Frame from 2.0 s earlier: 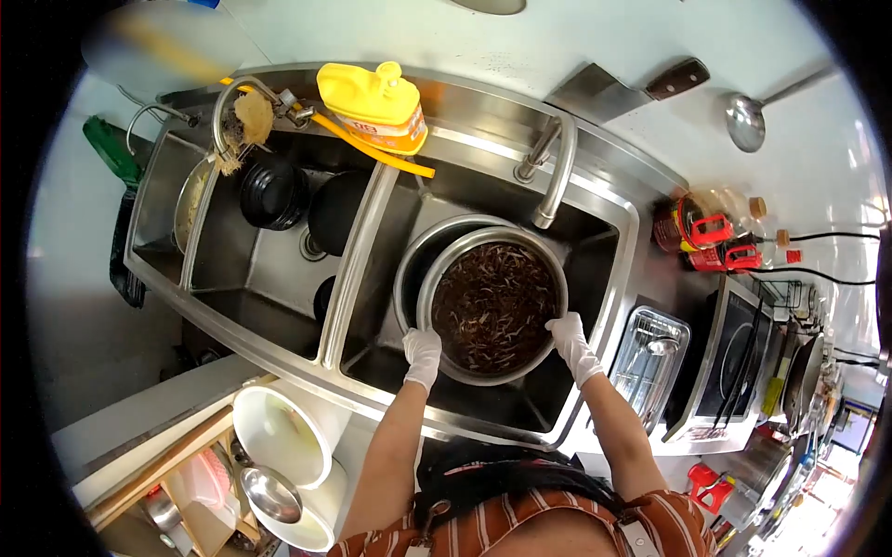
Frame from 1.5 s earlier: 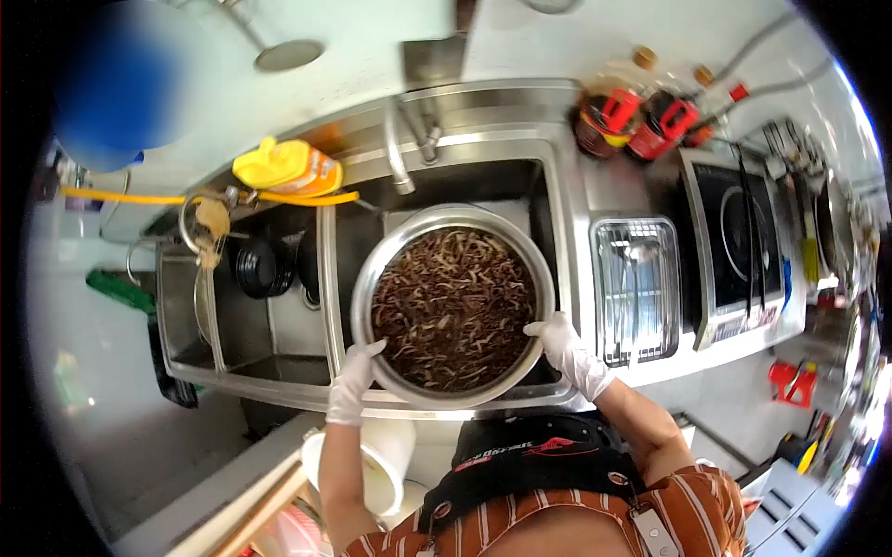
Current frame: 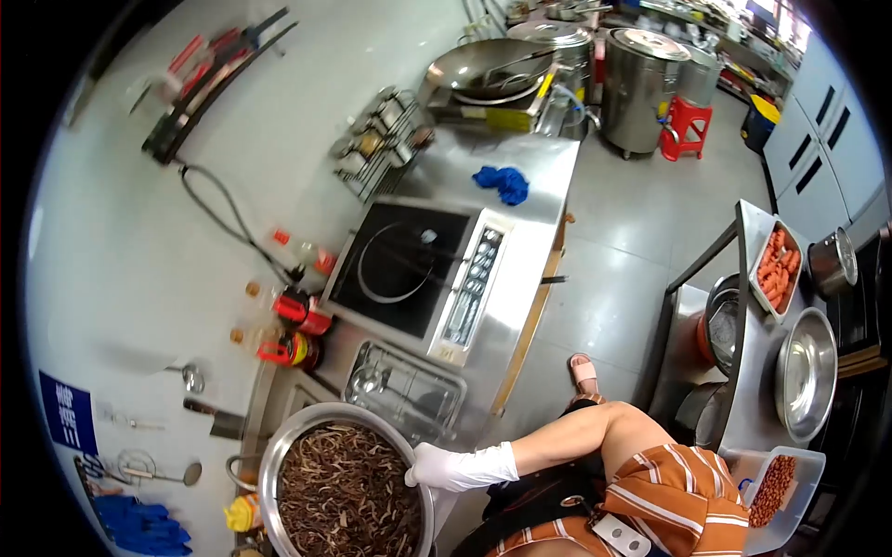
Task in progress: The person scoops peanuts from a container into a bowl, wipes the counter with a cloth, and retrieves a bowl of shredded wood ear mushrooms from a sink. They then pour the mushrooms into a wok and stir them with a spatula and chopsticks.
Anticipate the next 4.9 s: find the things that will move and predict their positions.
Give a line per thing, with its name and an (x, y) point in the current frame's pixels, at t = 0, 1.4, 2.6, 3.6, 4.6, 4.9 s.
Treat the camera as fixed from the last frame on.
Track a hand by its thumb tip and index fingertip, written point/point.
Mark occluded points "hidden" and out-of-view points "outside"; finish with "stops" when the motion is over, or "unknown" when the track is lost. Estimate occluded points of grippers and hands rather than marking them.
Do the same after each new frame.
perforated steel colander bowl: hidden (488, 31) (469, 27) outside (475, 1) (467, 1)
shredded wood ear mushrooms: hidden (446, 82) (477, 89) (499, 64) (512, 69) (512, 69)
metal spatula with wooden handle: (519, 61) (536, 30) (540, 18) (537, 18) outside outside

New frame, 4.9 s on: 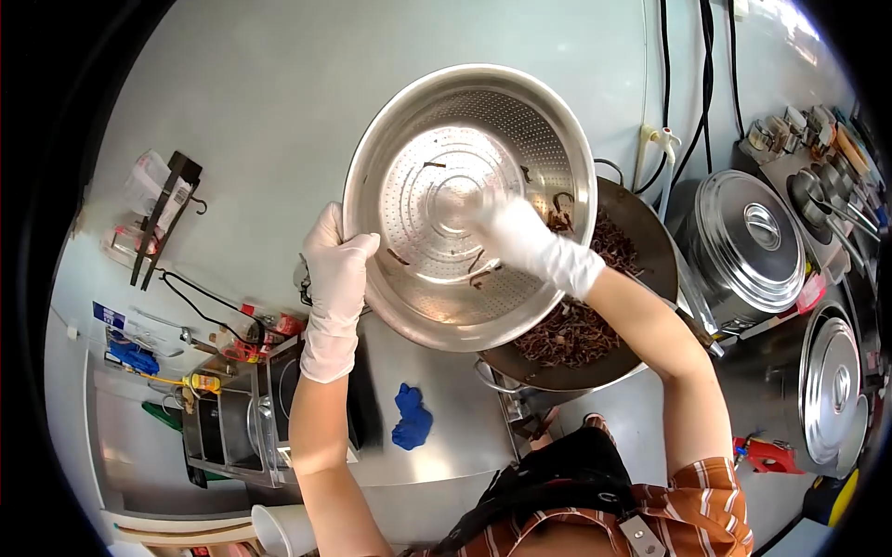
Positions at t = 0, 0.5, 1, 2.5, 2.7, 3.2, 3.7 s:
perforated steel colander bowl: (470, 207) (492, 201) (492, 212) (531, 210) (524, 211) (504, 204) (411, 280)
left hand: (372, 237)/(372, 223) (407, 236)/(402, 230) (406, 266)/(387, 278) (461, 271)/(458, 276) (460, 275)/(458, 288) (439, 279)/(429, 306) (353, 387)/(341, 387)
right hand: (479, 229)/(465, 210) (450, 251)/(421, 235) (502, 246)/(478, 233) (523, 252)/(501, 241) (538, 260)/(523, 252) (544, 265)/(520, 254) (613, 289)/(598, 288)

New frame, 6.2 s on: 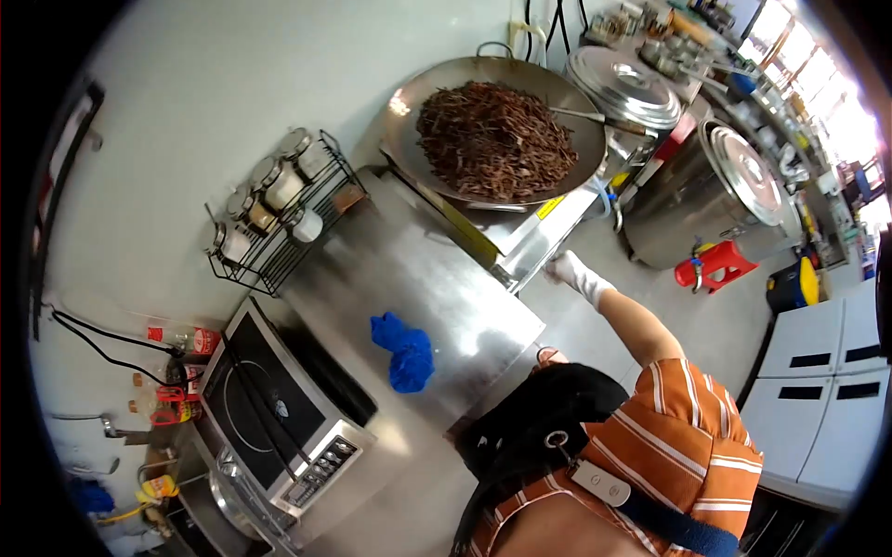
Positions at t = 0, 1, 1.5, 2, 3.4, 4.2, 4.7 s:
left hand: outside/(273, 553) (509, 437)/(508, 435) (526, 437)/(526, 436) (529, 438)/(530, 438) (565, 476)/(566, 474) (279, 433)/(266, 450) (290, 433)/(279, 436)
right hand: (539, 253)/(537, 259) (509, 238)/(503, 246) (582, 172)/(574, 182) (577, 178)/(578, 183) (590, 310)/(583, 305) (578, 346)/(568, 337) (645, 140)/(639, 111)

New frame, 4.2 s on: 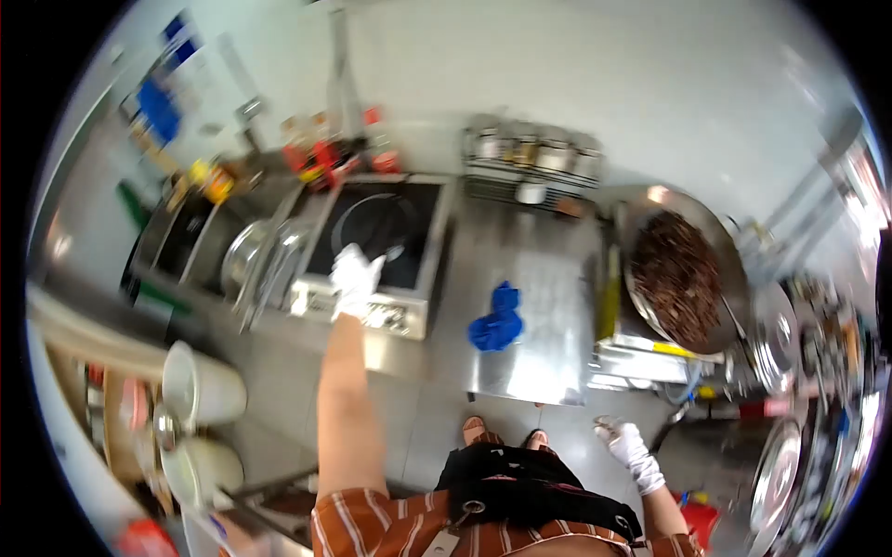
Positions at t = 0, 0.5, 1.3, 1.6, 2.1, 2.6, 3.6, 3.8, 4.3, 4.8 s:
metal spatula with wooden handle: (737, 329) (738, 330) (725, 286) (742, 288) (746, 318) (702, 318) (723, 333) (694, 333) (713, 324) (729, 306)
pair of long dark chopsticks: (374, 237) (389, 250) (590, 243) (608, 235) (608, 232) (628, 251) (607, 260) (625, 272) (629, 267) (618, 253)
left hand: (381, 261)/(358, 257) (397, 269)/(383, 262) (626, 288)/(622, 269) (616, 268)/(620, 247) (604, 225)/(617, 217) (646, 251)/(649, 247) (633, 245)/(631, 245) (646, 266)/(643, 265) (647, 268)/(648, 260) (643, 251)/(645, 242)
right hand: (598, 431)/(598, 421) (751, 368)/(765, 348) (766, 313)/(769, 312) (779, 296)/(778, 297) (765, 324)/(760, 324) (726, 302)/(717, 297) (743, 327)/(738, 325) (715, 320)/(708, 317) (738, 312)/(730, 302) (756, 324)/(756, 305)

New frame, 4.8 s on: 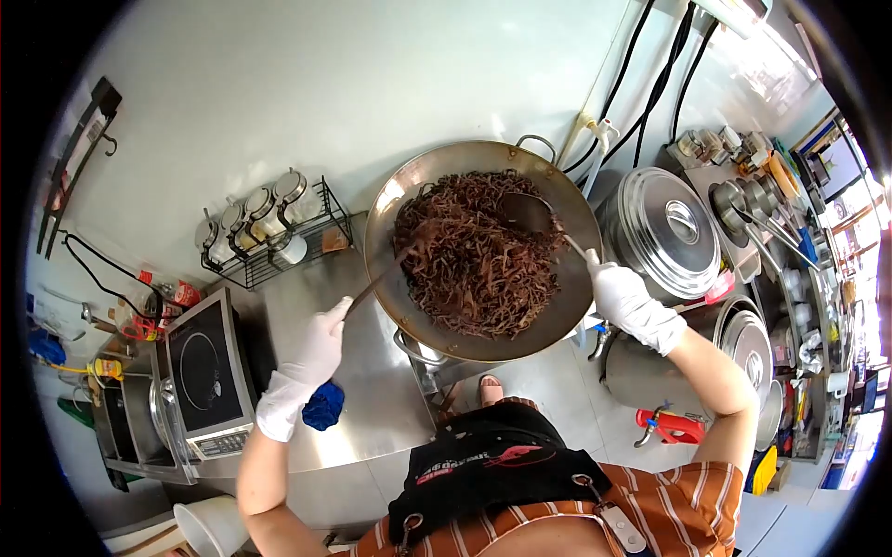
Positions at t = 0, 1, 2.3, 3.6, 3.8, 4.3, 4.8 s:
shredded wood ear mushrooms: (477, 255) (482, 241) (477, 257) (480, 236) (479, 260) stops
metal spatula with wooden handle: (574, 246) (562, 280) (537, 189) (551, 226) (572, 218) (555, 271) (553, 245)
pair of long dark chopsticks: (369, 290) (417, 296) (389, 307) (398, 263) (373, 280) (415, 275) (404, 280)
left hand: (339, 324)/(347, 302) (395, 329)/(399, 311) (354, 350)/(361, 325) (373, 302)/(379, 284) (346, 313)/(354, 293) (399, 292)/(403, 291) (384, 307)/(390, 290)
right hand: (603, 282)/(594, 253) (568, 298)/(562, 268) (583, 207)/(578, 199) (572, 255)/(564, 228) (606, 250)/(597, 224) (562, 282)/(557, 273) (570, 271)/(563, 247)

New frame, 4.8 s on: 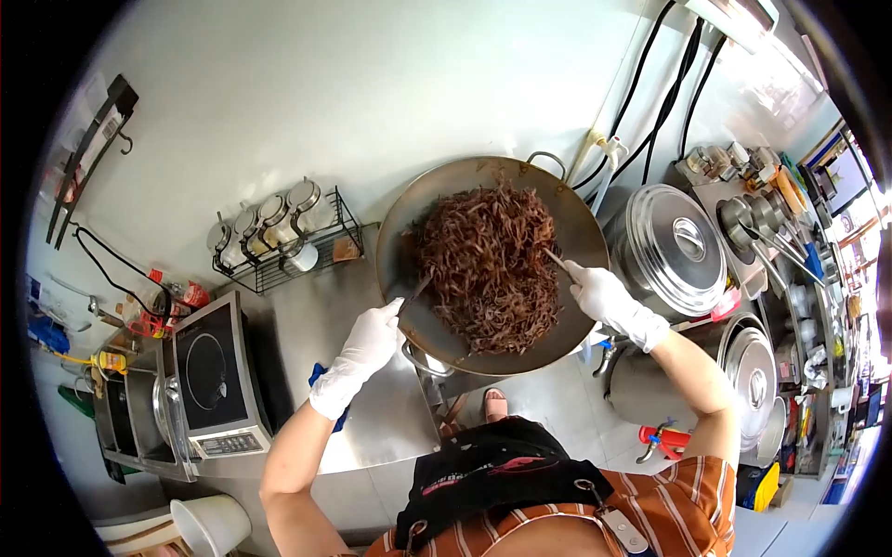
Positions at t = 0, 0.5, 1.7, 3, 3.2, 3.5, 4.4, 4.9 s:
shredded wood ear mushrooms: (485, 269) (483, 274) (482, 271) (483, 251) (482, 257) (479, 270) (487, 260) (487, 260)
metal spatula with wooden handle: (560, 262) (598, 241) (582, 249) (564, 278) (562, 268) (559, 258) (560, 308) (560, 308)
pair of long dark chopsticks: (414, 292) (370, 298) (373, 312) (410, 292) (405, 293) (406, 307) (433, 338) (445, 336)
left hand: (394, 318)/(400, 302) (343, 319)/(353, 307) (344, 329)/(357, 319) (391, 333)/(398, 305) (382, 336)/(391, 309) (381, 343)/(388, 318) (422, 360)/(425, 340) (428, 363)/(429, 344)
right hand: (577, 287)/(570, 264) (627, 271)/(624, 255) (616, 274)/(608, 252) (570, 295)/(567, 262) (571, 296)/(569, 262) (578, 306)/(575, 269) (577, 339)/(568, 343) (564, 330)/(559, 335)

